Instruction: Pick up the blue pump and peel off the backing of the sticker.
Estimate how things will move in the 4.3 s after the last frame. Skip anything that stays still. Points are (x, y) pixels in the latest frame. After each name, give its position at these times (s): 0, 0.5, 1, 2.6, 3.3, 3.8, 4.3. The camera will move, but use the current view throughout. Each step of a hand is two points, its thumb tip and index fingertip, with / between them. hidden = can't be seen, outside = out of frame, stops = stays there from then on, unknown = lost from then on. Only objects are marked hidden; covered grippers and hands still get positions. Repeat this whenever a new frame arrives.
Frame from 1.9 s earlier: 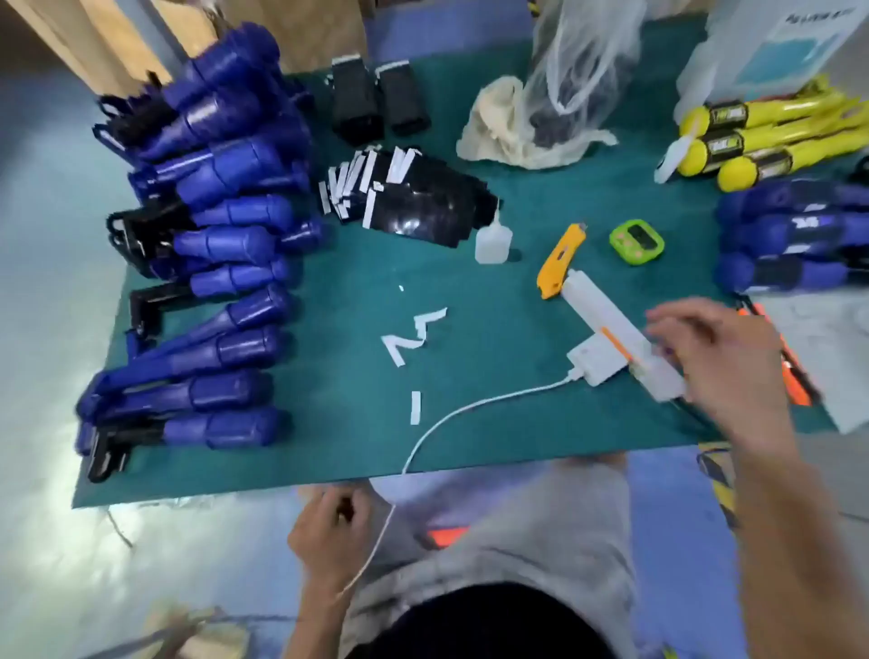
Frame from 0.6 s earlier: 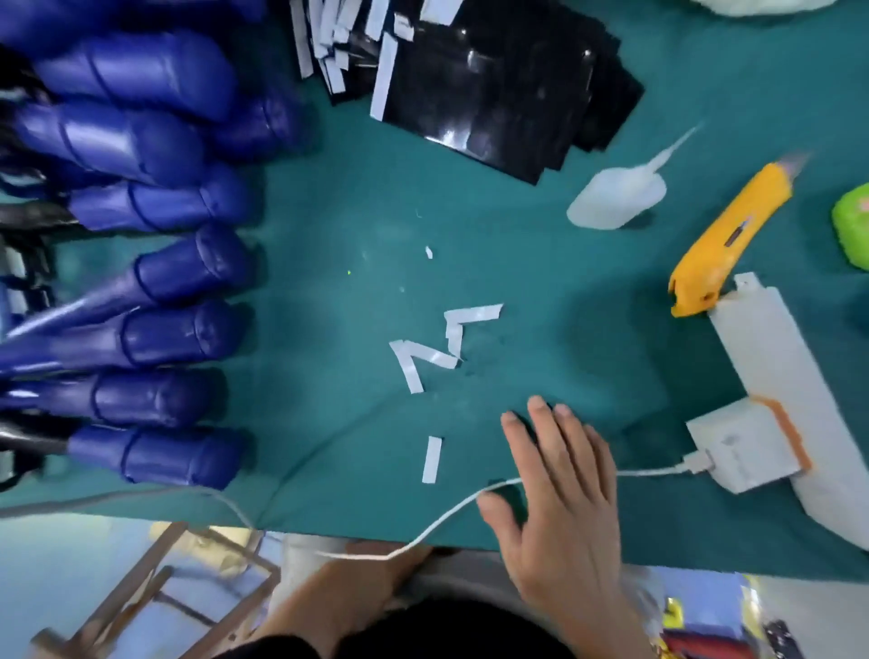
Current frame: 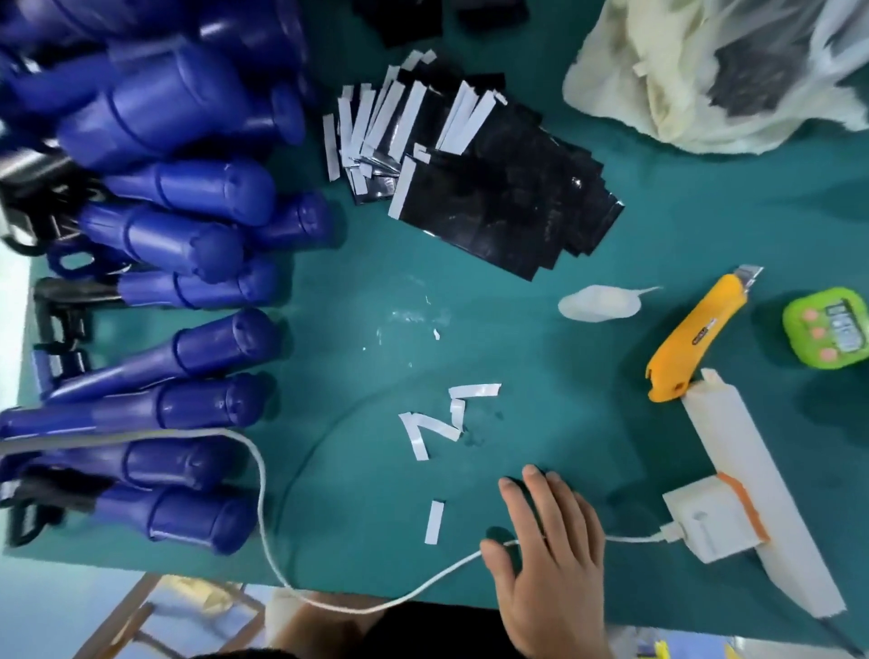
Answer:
blue pump: (163, 361) (163, 361) (163, 361) (163, 361) (142, 351) (451, 366) (443, 333)
white charging cable: (319, 603) (319, 603) (264, 575) (390, 593) stops

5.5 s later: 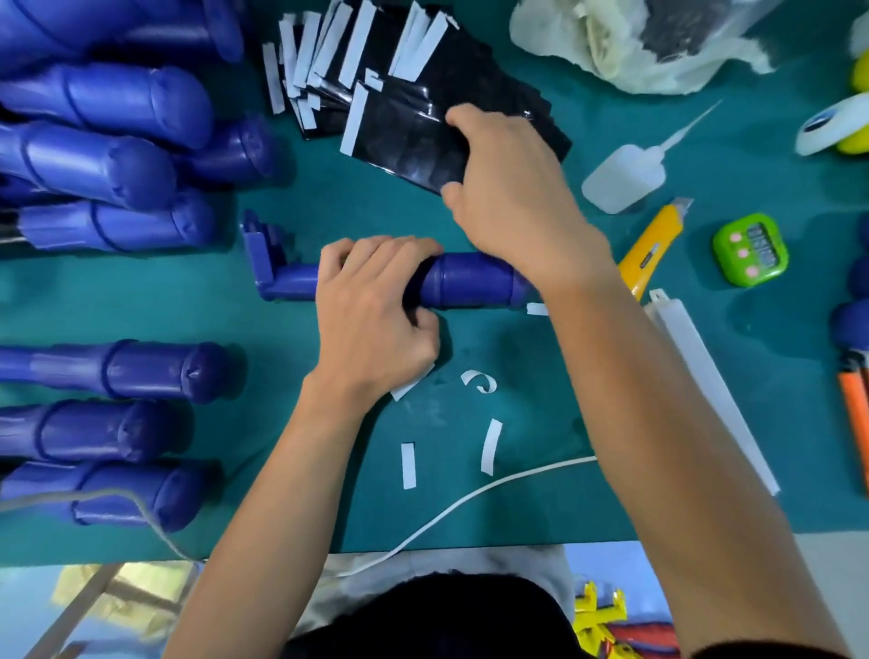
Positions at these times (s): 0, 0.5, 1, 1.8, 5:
blue pump: (407, 280) (407, 264) (403, 263) (442, 269) hidden
black sticker: (421, 139) (405, 138) (564, 327) (570, 293) (472, 352)
white sticker backing strip: (354, 118) (342, 109) (555, 244) (586, 211) (405, 302)
left hand: (418, 310)/(434, 251) (433, 295)/(433, 231) (436, 308)/(439, 230) (402, 288)/(395, 259) unknown
right hand: (460, 184)/(454, 123) (457, 170)/(447, 136) (552, 349)/(539, 353) (552, 322)/(549, 302) unknown

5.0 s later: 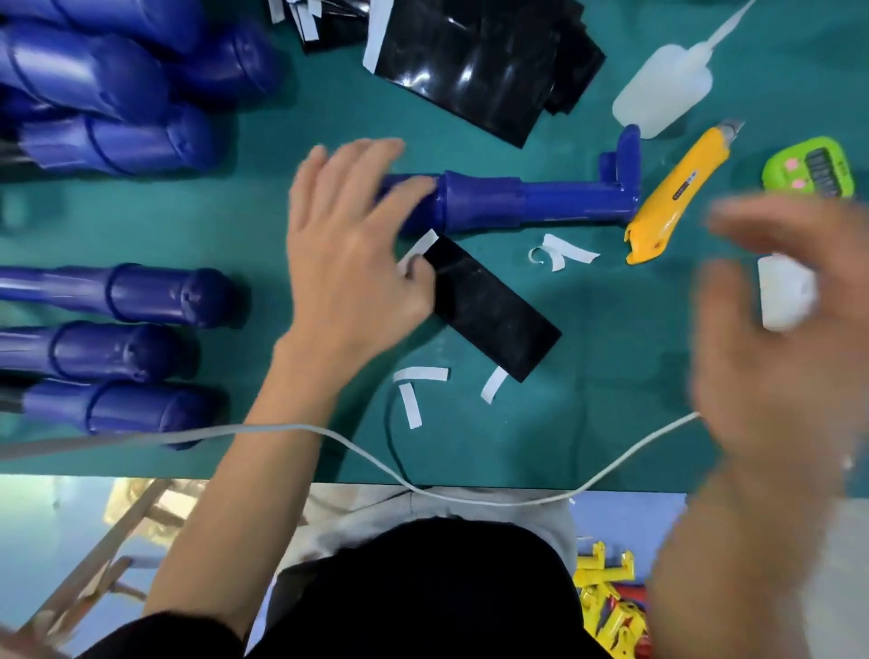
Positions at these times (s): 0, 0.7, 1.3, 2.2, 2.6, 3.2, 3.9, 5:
black sticker: (486, 304) (445, 280) (469, 272) (480, 276) (472, 297) (474, 303) stops
white sticker backing strip: (418, 250) (413, 255) (431, 229) (461, 184) (469, 210) (476, 216) (470, 214) (467, 212)

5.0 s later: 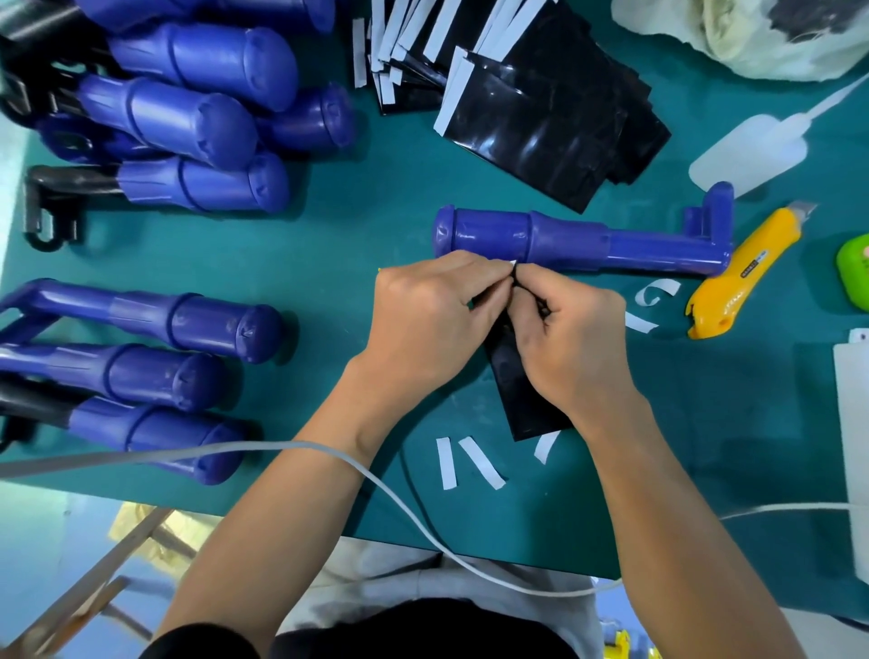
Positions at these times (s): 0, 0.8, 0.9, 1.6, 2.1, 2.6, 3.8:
black sticker: (513, 360) (512, 357) (510, 358) (510, 358) (517, 357) (522, 353) (517, 329)
white sticker backing strip: (512, 265) (511, 263) (512, 262) (505, 264) (507, 264) (484, 280) (529, 247)
left hand: (489, 265)/(498, 266) (508, 274)/(506, 263) (505, 269)/(508, 262) (494, 280)/(502, 284) (493, 278)/(502, 284) (507, 263)/(512, 252) (496, 266)/(507, 258)
right hand: (528, 284)/(516, 304) (527, 286)/(504, 291) (527, 284)/(505, 291) (516, 291)/(497, 294) (513, 291)/(498, 287) (515, 291)/(511, 299) (549, 265)/(540, 258)

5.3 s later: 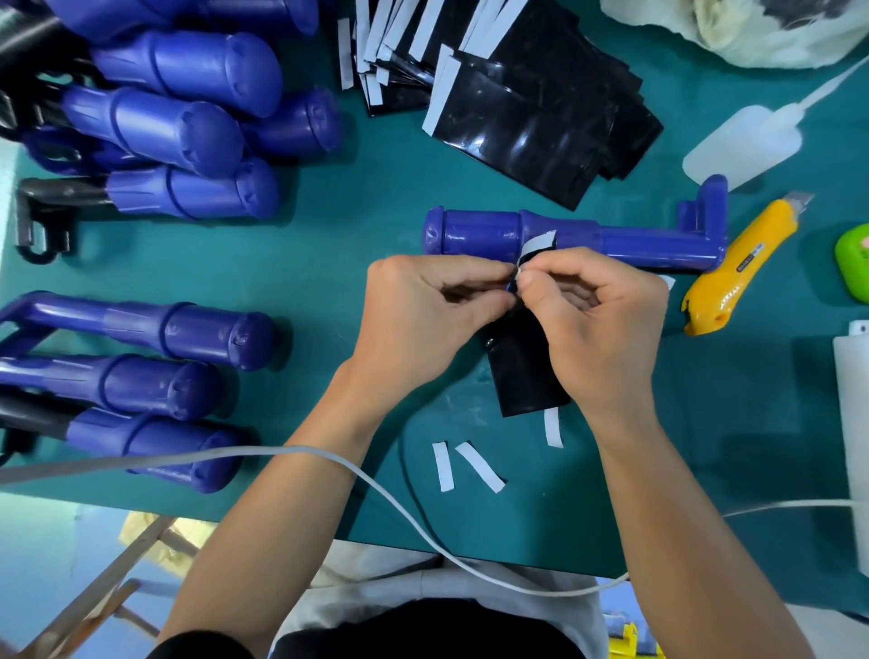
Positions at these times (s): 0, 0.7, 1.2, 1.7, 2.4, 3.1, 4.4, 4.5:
black sticker: (523, 340) (520, 341) (523, 341) (517, 330) (496, 325) (495, 348) stops
white sticker backing strip: (534, 247) (536, 249) (538, 249) (532, 251) (511, 250) (486, 252) (478, 254) (478, 254)
left hand: (501, 299)/(507, 269) (502, 295)/(509, 267) (499, 295)/(507, 270) (489, 285)/(495, 266) (465, 248)/(489, 253) (497, 272)/(505, 271) (492, 285)/(505, 277) (493, 283)/(505, 275)
right hand: (528, 271)/(521, 270) (524, 276)/(520, 274) (526, 277)/(521, 279) (545, 262)/(569, 213) (544, 266)/(538, 268) (522, 281)/(514, 273) (527, 276)/(517, 282) (527, 274)/(515, 284)

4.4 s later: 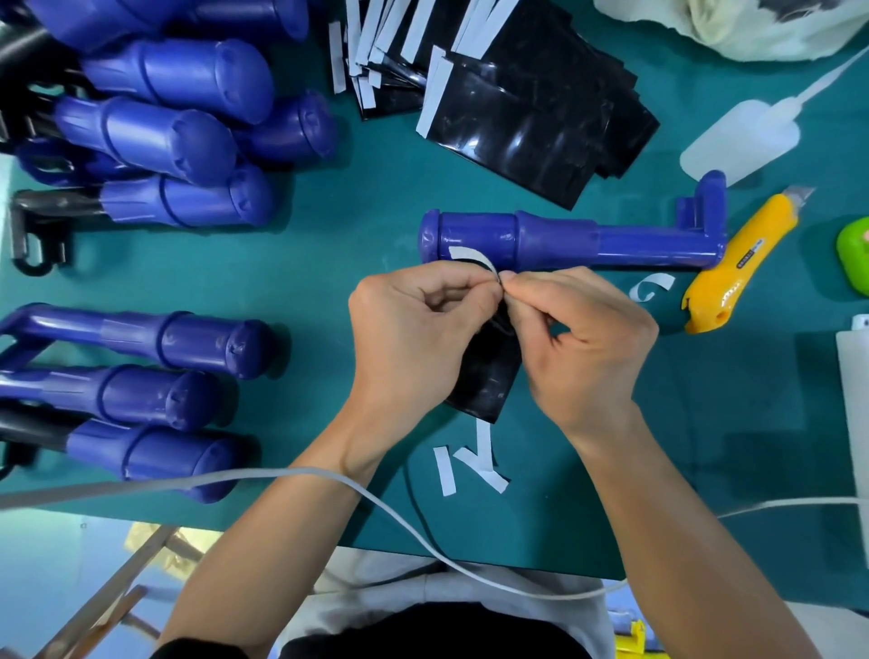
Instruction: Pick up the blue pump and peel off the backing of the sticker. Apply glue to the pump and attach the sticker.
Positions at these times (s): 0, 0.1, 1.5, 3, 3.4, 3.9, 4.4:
black sticker: (489, 348) (489, 349) (489, 353) (493, 335) (515, 327) (489, 380) (489, 380)
white sticker backing strip: (474, 257) (474, 257) (471, 260) (472, 260) (298, 187) (407, 245) hidden
left hand: (489, 288)/(501, 280) (490, 286)/(502, 278) (484, 288)/(500, 281) (446, 282)/(451, 281) (302, 205)/(310, 220) (412, 271)/(439, 198) (443, 231)/(447, 196)
right hand: (525, 278)/(514, 284) (524, 276)/(512, 286) (515, 279)/(507, 280) (531, 275)/(534, 263) (542, 279)/(540, 268) (670, 243)/(660, 255) (770, 190)/(832, 137)

